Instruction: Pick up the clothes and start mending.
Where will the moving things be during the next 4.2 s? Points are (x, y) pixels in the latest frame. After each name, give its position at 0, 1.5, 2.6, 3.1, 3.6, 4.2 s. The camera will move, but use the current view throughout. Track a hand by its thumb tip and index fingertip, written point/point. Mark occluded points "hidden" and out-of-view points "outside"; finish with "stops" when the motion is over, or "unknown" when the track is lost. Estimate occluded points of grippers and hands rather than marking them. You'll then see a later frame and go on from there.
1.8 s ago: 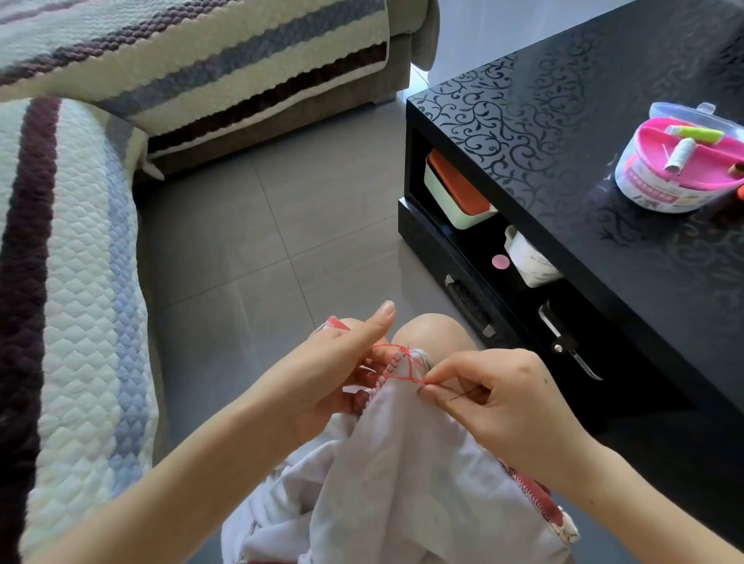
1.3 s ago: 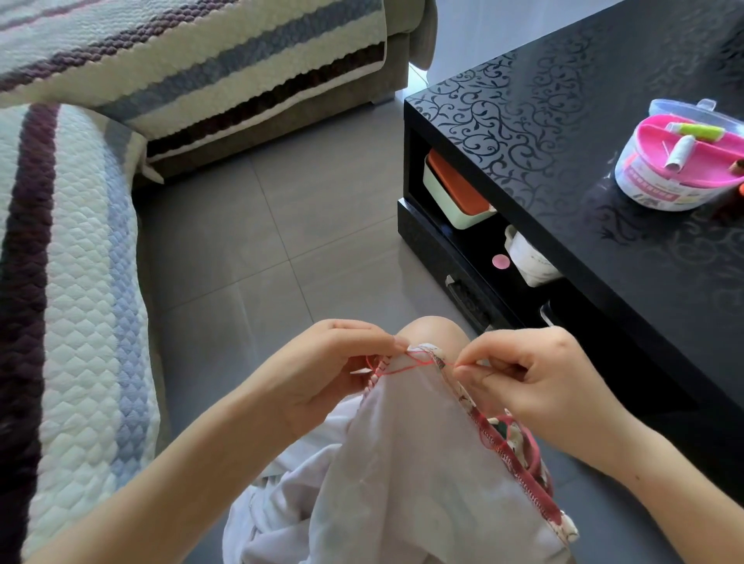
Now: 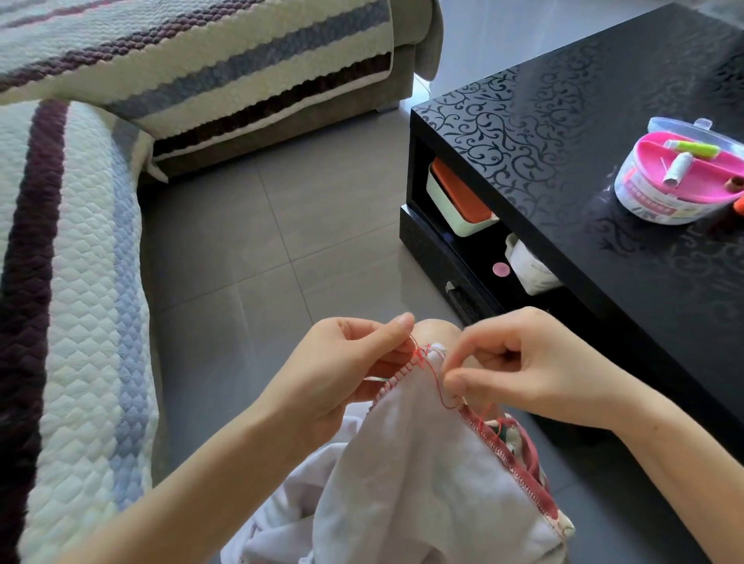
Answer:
red thread: (436, 374) (439, 377) (434, 375) (417, 355) (436, 356) (439, 380)
left hand: (420, 313)/(422, 354) (441, 332)/(447, 349) (420, 356)/(412, 378) (418, 366)/(423, 365) (414, 360)/(423, 369) (410, 355)/(424, 363)
right hand: (445, 385)/(453, 392) (416, 339)/(420, 342) (409, 371)/(426, 371) (415, 371)/(428, 373) (449, 376)/(465, 375) (461, 445)/(470, 433)

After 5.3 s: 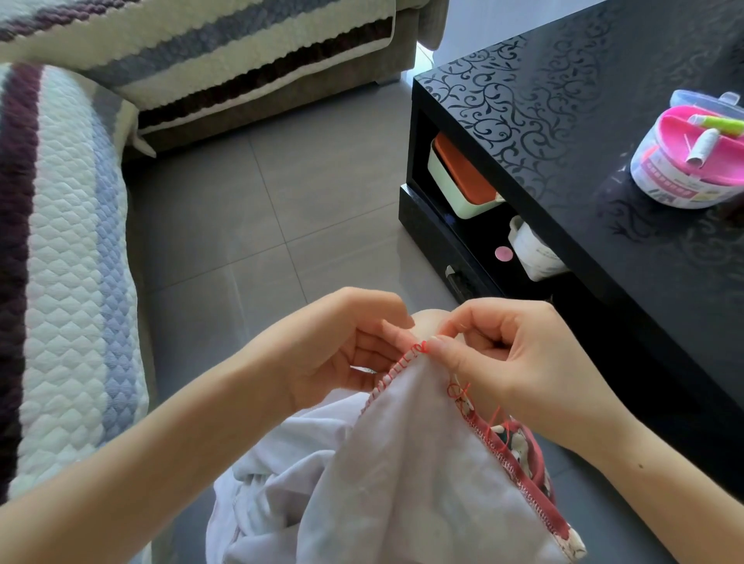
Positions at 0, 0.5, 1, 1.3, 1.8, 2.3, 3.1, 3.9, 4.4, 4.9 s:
white garment with red trim: (389, 471) (391, 475) (391, 479) (390, 480) (385, 477) (383, 472) (380, 472) (378, 478) (377, 477) (376, 482)
sewing needle: hidden hidden hidden hidden hidden hidden hidden (441, 379) (442, 388) (434, 398)
red thread: (460, 393) (466, 391) (461, 396) (457, 396) (432, 355) (428, 346) (433, 348) (409, 336) (402, 352) (400, 344)
left hand: (413, 340)/(421, 361) (426, 363)/(434, 375) (450, 354)/(442, 374) (431, 345)/(432, 377) (415, 366)/(421, 374) (396, 354)/(404, 369) (408, 358)/(401, 364) (397, 340)/(405, 362) (421, 341)/(400, 372) (395, 374)/(381, 388)
right hand: (412, 346)/(438, 369) (456, 337)/(443, 363) (426, 342)/(416, 342) (409, 344)/(429, 358) (426, 365)/(454, 372) (454, 367)/(446, 370) (449, 343)/(467, 364) (415, 341)/(409, 341) (417, 337)/(423, 345) (411, 341)/(425, 358)

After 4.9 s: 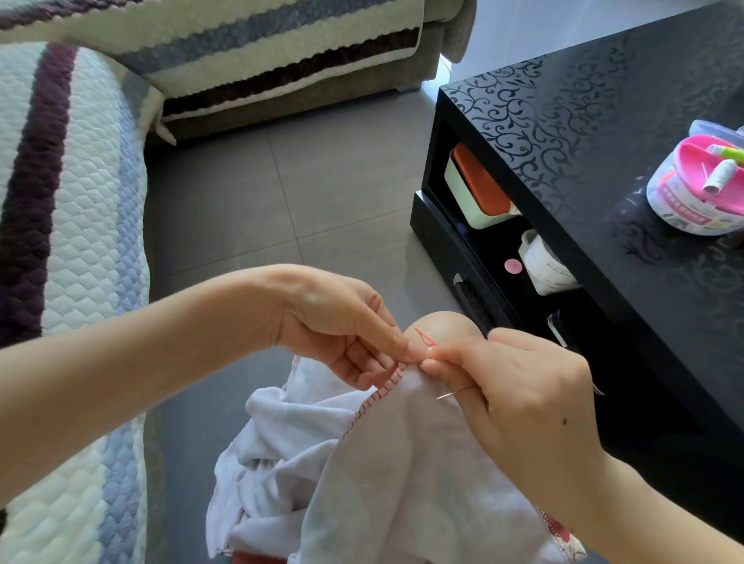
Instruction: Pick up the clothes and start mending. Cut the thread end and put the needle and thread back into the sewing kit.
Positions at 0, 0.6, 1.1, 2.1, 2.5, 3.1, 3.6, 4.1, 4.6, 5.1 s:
white garment with red trim: (389, 471) (388, 469) (389, 466) (385, 461) (418, 410) stops
sewing needle: (455, 392) hidden hidden hidden (597, 215) outside (737, 127) outside (468, 95) (447, 215)
red thread: (424, 338) (401, 371) (424, 379) (444, 371) (558, 331) (645, 343) (604, 277) (465, 170) (454, 229) (444, 286)
orange thread snips: hidden hidden hidden hidden outside outside outside (533, 310) (442, 267) (511, 164)
left hand: (418, 366)/(406, 378) (415, 346)/(395, 366) (398, 334)/(395, 366) (415, 335)/(405, 359) (530, 242)/(537, 251) outside (696, 163)/(703, 186) outside outside (437, 227)/(451, 243)
right hand: (437, 335)/(447, 354) (407, 396)/(421, 408) (436, 367)/(441, 382) (439, 363)/(447, 363) (580, 223)/(572, 239) outside outside (463, 322)/(497, 336) (412, 289)/(418, 305) (453, 188)/(448, 204)

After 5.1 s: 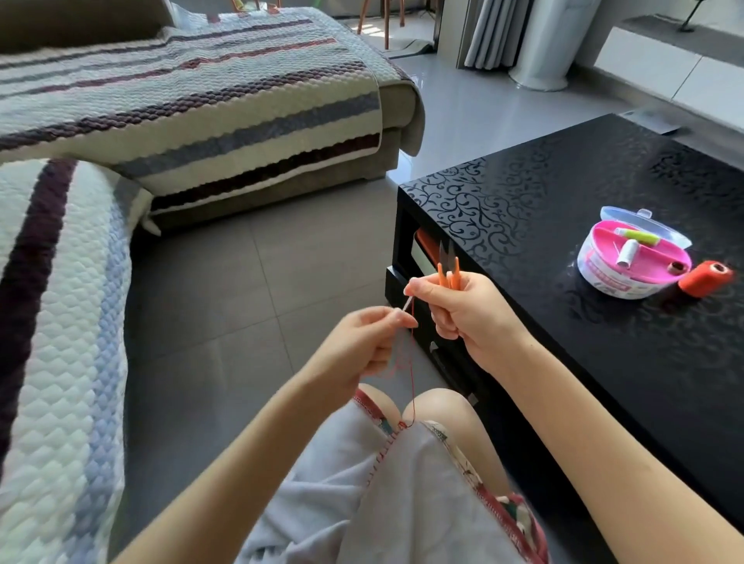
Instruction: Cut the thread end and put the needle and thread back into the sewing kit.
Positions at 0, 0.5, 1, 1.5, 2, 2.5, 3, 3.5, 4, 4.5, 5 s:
white garment with red trim: (389, 500) (389, 500) (414, 521) (412, 524) (412, 526) (415, 527) (416, 535) (415, 530) (416, 526) (413, 504) (397, 452)
sewing needle: (408, 303) (382, 293) (390, 259) (389, 265) (388, 267) (389, 265) (387, 266) (385, 266) (383, 265) (377, 270) (385, 256)
red thread: (412, 366) (398, 380) (406, 367) (404, 370) (403, 370) (406, 359) (409, 360) (409, 358) (409, 357) (405, 356) (399, 335)
orange thread snips: (449, 270) (489, 289) (439, 400) (416, 403) (413, 402) (423, 392) (419, 395) (420, 392) (423, 389) (419, 389) (410, 382)
left hand: (401, 314)/(413, 328) (389, 312)/(394, 327) (404, 283)/(407, 290) (405, 289)/(407, 295) (403, 290)/(408, 295) (401, 285)/(406, 291) (402, 286)/(405, 292) (399, 287)/(404, 292) (397, 286)/(401, 292) (392, 289)/(395, 294) (395, 278)/(397, 282)
right hand: (410, 282)/(407, 295) (449, 293)/(446, 284) (435, 382)/(409, 397) (419, 384)/(403, 399) (416, 383)/(415, 409) (407, 362)/(446, 410) (407, 367)/(450, 410) (413, 369)/(449, 411) (419, 369)/(440, 413) (414, 362)/(433, 406) (408, 341)/(415, 391)

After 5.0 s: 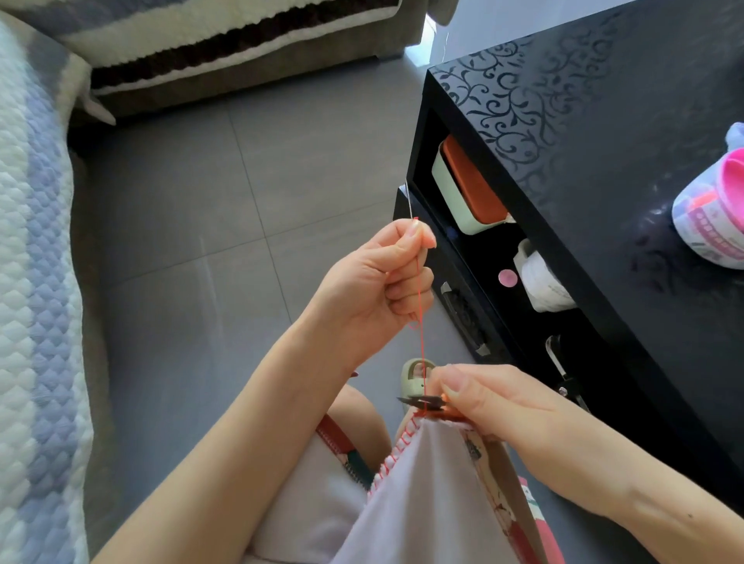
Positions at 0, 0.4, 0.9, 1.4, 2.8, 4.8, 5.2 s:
white garment with red trim: (407, 506) (390, 475) (387, 477) (400, 471) outside (413, 535) outside
sewing needle: (409, 201) (387, 196) (375, 199) (338, 200) hidden (418, 379) (471, 351)
red thread: (422, 331) (409, 322) (403, 321) (395, 309) (435, 442) hidden hidden
orange thread snips: (432, 405) (422, 394) (421, 396) (443, 378) (486, 457) (494, 427) (602, 392)
left hand: (423, 239)/(426, 248) (403, 233)/(403, 241) (393, 232)/(392, 241) (365, 230)/(363, 248) (464, 478)/(472, 489) (456, 435)/(453, 442) (465, 386)/(489, 405)
right hand: (443, 370)/(437, 411) (434, 358)/(418, 399) (414, 359)/(399, 407) (449, 353)/(435, 412) (490, 415)/(481, 523) (478, 412)/(502, 474) (542, 380)/(513, 385)

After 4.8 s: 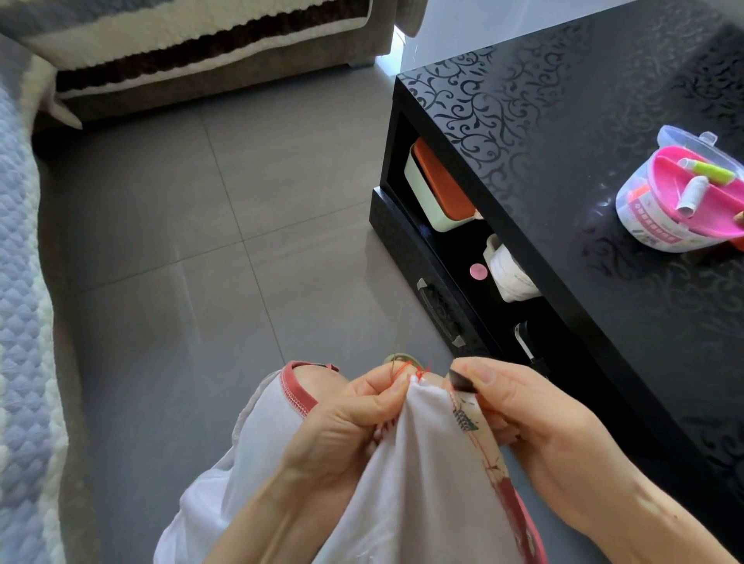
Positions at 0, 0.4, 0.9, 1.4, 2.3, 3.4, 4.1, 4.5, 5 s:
white garment with red trim: (395, 483) (412, 498) (440, 477) hidden hidden hidden hidden hidden hidden
sewing needle: (395, 349) (441, 318) (665, 189) hidden hidden hidden hidden hidden hidden
red thread: hidden hidden (508, 315) outside hidden hidden hidden hidden hidden
orange thread snips: (463, 381) (548, 338) outside hidden outside outside outside outside outside
pink sewing kit box with clear lid: (684, 195) (684, 195) (684, 195) (684, 195) (684, 195) (684, 195) (684, 195) (657, 211) (698, 199)
left hand: (431, 396)/(429, 401) (436, 347)/(459, 366) (624, 222)/(628, 253) outside (719, 150)/(718, 132) (743, 165)/(710, 151) (706, 172)/(699, 168) (685, 124)/(645, 115) outside
right hand: (448, 369)/(471, 423) (497, 328)/(477, 344) (737, 131)/(672, 171) outside outside outside (730, 180)/(728, 186) outside outside

